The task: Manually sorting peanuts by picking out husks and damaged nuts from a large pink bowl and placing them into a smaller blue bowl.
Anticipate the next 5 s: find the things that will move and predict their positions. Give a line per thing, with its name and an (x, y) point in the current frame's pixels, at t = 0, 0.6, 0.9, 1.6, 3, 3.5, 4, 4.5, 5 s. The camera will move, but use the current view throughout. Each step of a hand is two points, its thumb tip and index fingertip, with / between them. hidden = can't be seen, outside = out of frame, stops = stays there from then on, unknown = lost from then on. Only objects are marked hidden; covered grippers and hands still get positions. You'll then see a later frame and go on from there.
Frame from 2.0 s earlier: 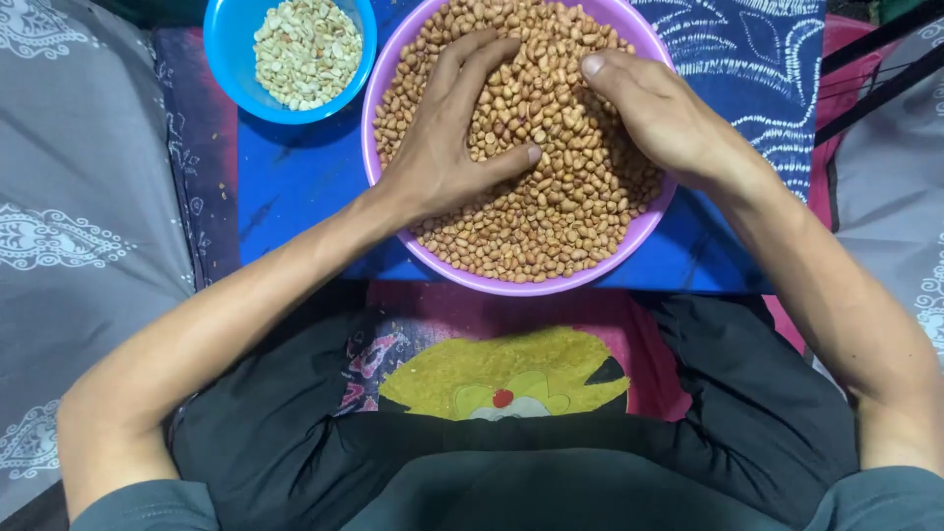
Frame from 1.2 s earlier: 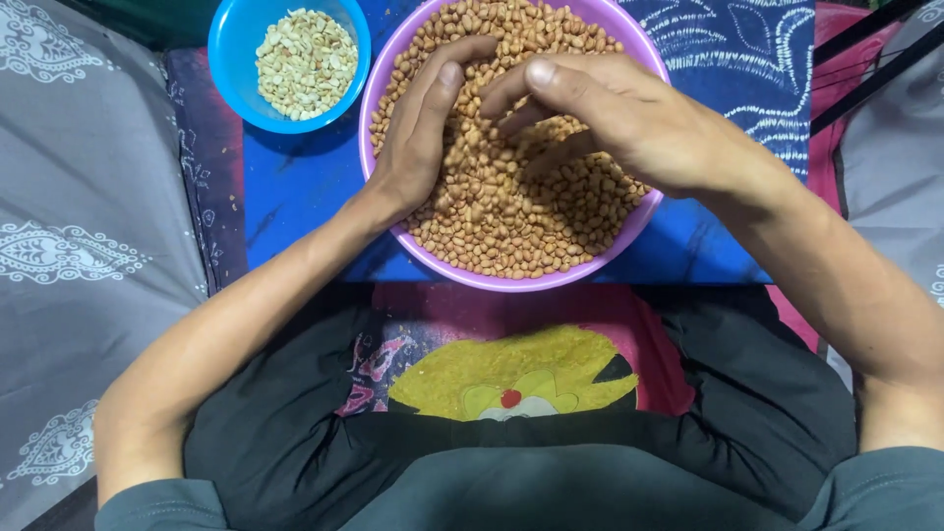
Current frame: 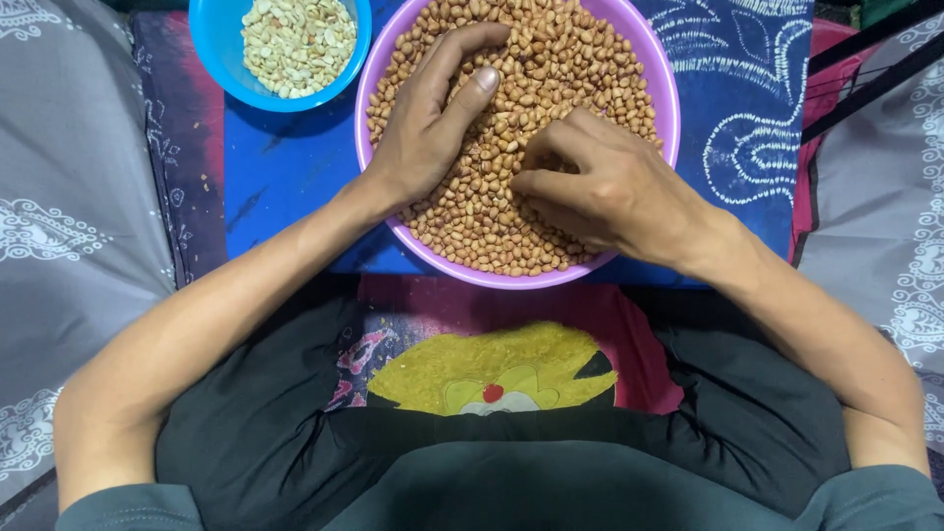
small peanut piece: hidden hidden (536, 134) (527, 129) (571, 97) (544, 83) hidden hidden hidden
left hand: (485, 80)/(503, 34) (489, 84)/(500, 37) (518, 118)/(523, 96) (519, 132)/(525, 127) (564, 107)/(566, 103) (536, 88)/(538, 89) (289, 14)/outside (447, 162)/(453, 147) (369, 88)/(383, 51)
right hand: (527, 200)/(516, 186) (522, 176)/(532, 173) (537, 134)/(545, 126) (527, 132)/(531, 126) (568, 109)/(567, 90) (563, 117)/(556, 89) (584, 94)/(579, 84) (588, 88)/(583, 80) (593, 83)/(587, 79)

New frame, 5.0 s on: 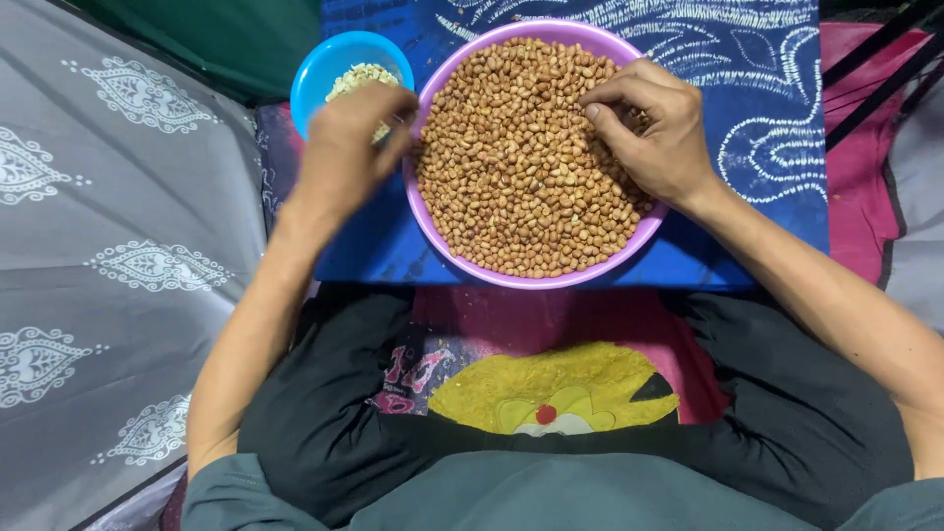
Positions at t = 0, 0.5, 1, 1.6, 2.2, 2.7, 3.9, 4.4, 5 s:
handful of brown peanuts: hidden hidden hidden hidden hidden hidden (552, 134) (536, 129) (533, 144)
left hand: (405, 135)/(412, 106) (377, 95)/(378, 85) (528, 180)/(527, 172) (529, 189)/(538, 170) (535, 164)/(531, 152) (344, 70)/(339, 55) (509, 189)/(511, 120) (499, 185)/(501, 110) (509, 172)/(502, 96)
right hand: (593, 109)/(588, 106) (584, 113)/(580, 107) (584, 112)/(579, 107) (589, 111)/(582, 108) (587, 115)/(581, 108) (589, 115)/(584, 110) (555, 95)/(536, 111) (563, 106)/(551, 96) (548, 107)/(544, 120)

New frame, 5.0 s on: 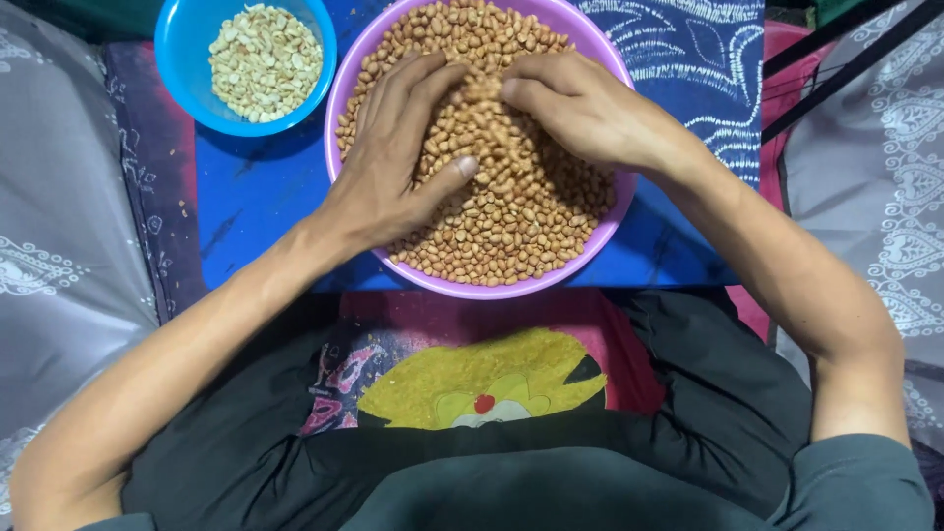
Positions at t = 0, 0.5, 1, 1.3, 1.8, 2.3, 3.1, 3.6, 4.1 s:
pale split peanut: hidden hidden hidden hidden hidden (488, 152) (488, 152) (488, 152) (508, 152)
left hand: (471, 162)/(462, 68) (464, 150)/(459, 71) (445, 139)/(445, 66) (439, 131)/(447, 69) (454, 160)/(450, 71) (459, 163)/(456, 76) (472, 165)/(469, 135) (473, 169)/(473, 140) (501, 163)/(495, 150)
right hand: (517, 88)/(505, 102) (568, 56)/(557, 35) (508, 67)/(475, 79) (534, 81)/(486, 71) (499, 167)/(491, 149) (517, 145)/(511, 140) (514, 133)/(508, 129) (528, 126)/(520, 122) (530, 123)/(521, 120)

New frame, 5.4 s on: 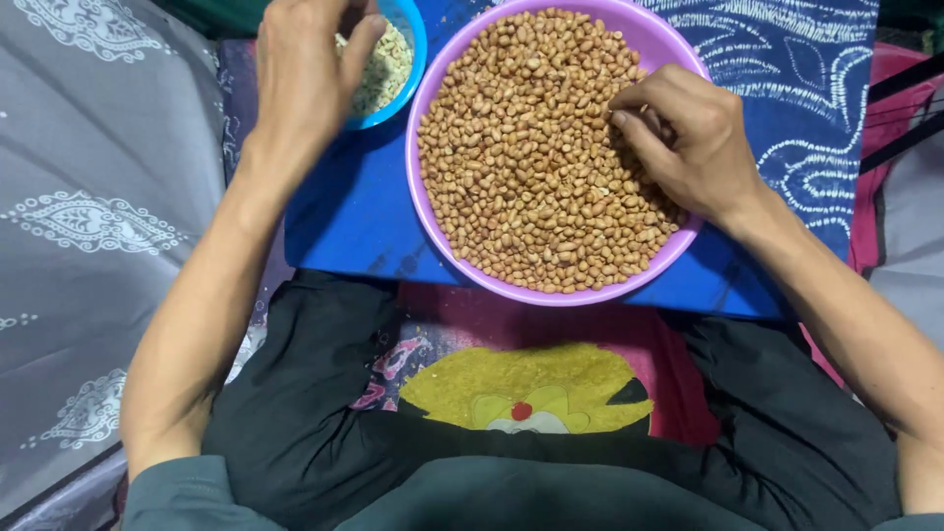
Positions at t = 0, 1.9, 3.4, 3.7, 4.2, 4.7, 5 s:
left hand: (374, 27)/(365, 13) (549, 196)/(527, 163) (563, 228)/(576, 202) (556, 203)/(563, 190) (565, 220)/(570, 201) (562, 226)/(568, 209) (566, 221)/(575, 201)
right hand: (623, 119)/(618, 110) (421, 14)/(435, 16) (613, 132)/(612, 126) stops

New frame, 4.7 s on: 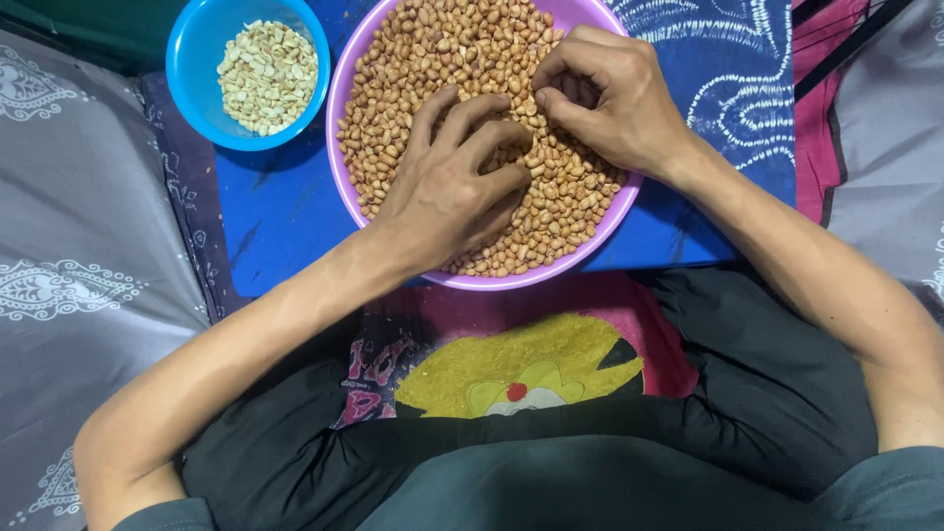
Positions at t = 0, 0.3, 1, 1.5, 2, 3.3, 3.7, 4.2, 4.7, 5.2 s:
left hand: (515, 200)/(516, 181) (518, 194)/(521, 171) (245, 43)/(241, 32) (483, 190)/(460, 141) (468, 183)/(460, 119) (429, 150)/(405, 74) (422, 150)/(403, 76) (418, 148)/(404, 76) (423, 146)/(407, 74) (428, 149)/(411, 75)
right hand: (547, 93)/(542, 87) (544, 96)/(539, 85) (542, 95)/(531, 86) (320, 27)/(302, 18) (361, 15)/(343, 7) (471, 81)/(458, 91) (543, 68)/(555, 73) (475, 82)/(494, 117) (556, 79)/(566, 88) (586, 100)/(582, 97)

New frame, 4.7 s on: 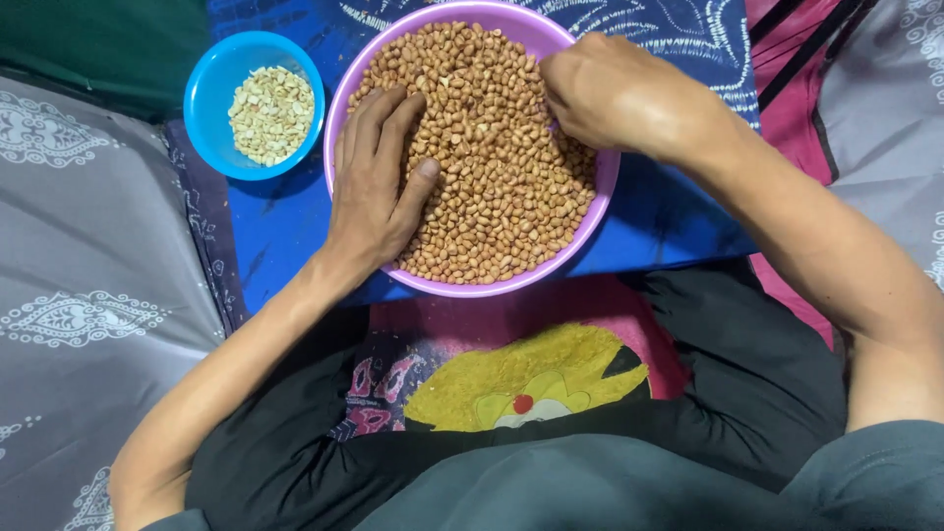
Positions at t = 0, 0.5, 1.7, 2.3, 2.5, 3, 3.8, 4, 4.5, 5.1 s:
left hand: (434, 160)/(419, 99) (440, 163)/(423, 100) (448, 164)/(428, 100) (444, 164)/(424, 101) (451, 180)/(432, 103) (442, 192)/(406, 212) (448, 186)/(425, 111) (452, 185)/(430, 110) (453, 185)/(431, 112) (452, 192)/(425, 186)
right hand: (558, 92)/(569, 99) (590, 110)/(587, 107) (576, 96)/(587, 95) (585, 119)/(584, 100) (584, 129)/(578, 104) (284, 116)/(273, 107) (499, 123)/(485, 116) (510, 145)/(495, 128) (518, 121)/(518, 115) (284, 94)/(283, 89)

